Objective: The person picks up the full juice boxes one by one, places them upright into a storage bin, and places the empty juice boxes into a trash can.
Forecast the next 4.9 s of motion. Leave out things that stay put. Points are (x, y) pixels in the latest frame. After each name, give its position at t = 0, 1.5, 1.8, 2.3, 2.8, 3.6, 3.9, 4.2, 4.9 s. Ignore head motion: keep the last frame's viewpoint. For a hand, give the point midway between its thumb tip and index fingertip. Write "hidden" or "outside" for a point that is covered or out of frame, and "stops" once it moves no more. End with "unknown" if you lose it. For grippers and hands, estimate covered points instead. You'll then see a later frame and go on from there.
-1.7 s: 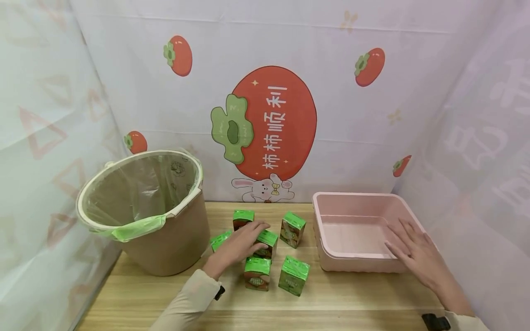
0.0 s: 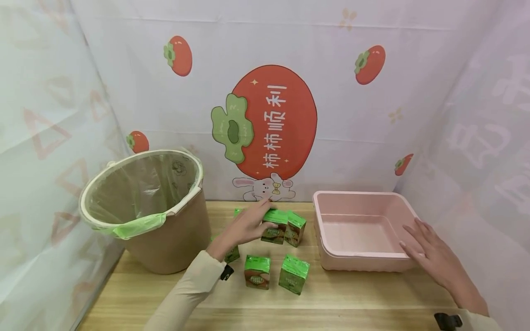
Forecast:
green and brown juice box: (274, 226) (347, 219) (346, 226) (348, 235) (354, 242) (354, 243) (351, 244) stops
left hand: (278, 219) (353, 210) (353, 219) (352, 235) (353, 249) (351, 247) (357, 242) (351, 229) (336, 215)

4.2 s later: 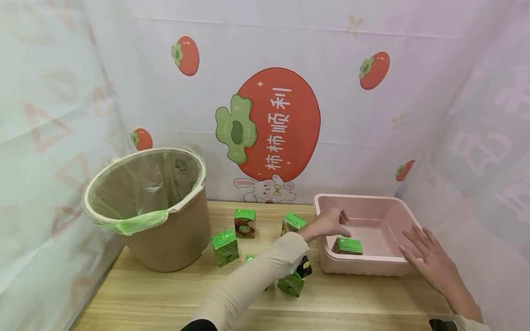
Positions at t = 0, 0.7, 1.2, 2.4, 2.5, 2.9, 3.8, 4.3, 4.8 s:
left hand: (351, 232) (336, 218) (309, 212) (262, 211) (259, 211) (252, 214) stops

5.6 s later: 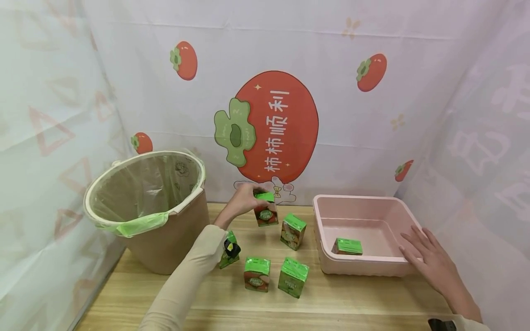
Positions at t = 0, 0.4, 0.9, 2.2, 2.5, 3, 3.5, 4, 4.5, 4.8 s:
green and red juice box: (266, 209) (280, 202) (303, 196) (340, 216) (339, 222) (342, 229) stops
left hand: (270, 200) (285, 192) (310, 186) (350, 207) (350, 214) (344, 222) (343, 221) (347, 228) (347, 220) (345, 212)

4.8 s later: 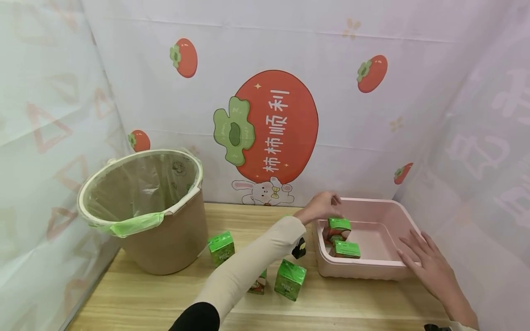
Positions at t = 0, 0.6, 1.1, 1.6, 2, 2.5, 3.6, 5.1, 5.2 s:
green and brown juice box: (292, 229) (292, 229) (292, 229) (292, 229) (292, 229) (291, 237) (289, 237) (303, 214) (306, 214)
left hand: (344, 212) (331, 209) (313, 208) (303, 218) (297, 224) (293, 229) (294, 228) (309, 202) (312, 202)

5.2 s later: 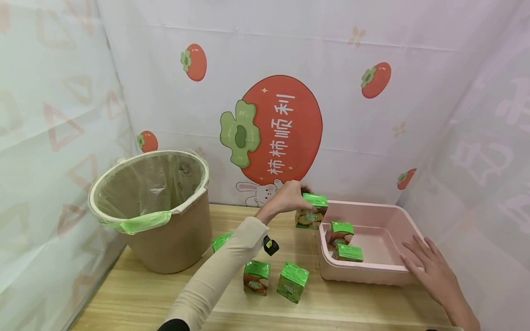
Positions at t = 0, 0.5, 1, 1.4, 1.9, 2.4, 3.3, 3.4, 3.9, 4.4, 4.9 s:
green and brown juice box: (311, 211) (318, 208) (337, 213) (354, 218) (376, 229) (382, 239) (380, 254) stops
left hand: (315, 204) (324, 201) (341, 205) (359, 211) (383, 221) (388, 233) (380, 259) (380, 260) (382, 256) (384, 251) (377, 242)

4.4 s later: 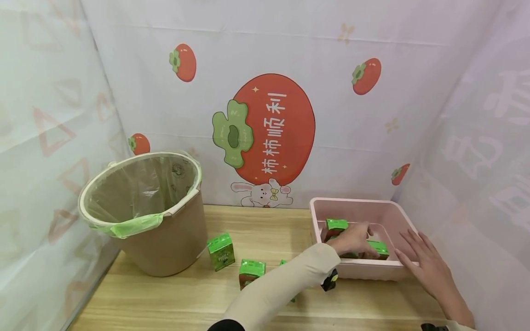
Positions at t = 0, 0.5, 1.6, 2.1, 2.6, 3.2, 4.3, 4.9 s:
green and red juice box: (251, 272) (251, 272) (251, 272) (251, 272) (254, 276) (252, 277) (249, 265) (255, 253)
left hand: (379, 247) (371, 238) (318, 242) (281, 257) (261, 273) (255, 275) (258, 261) (266, 243)

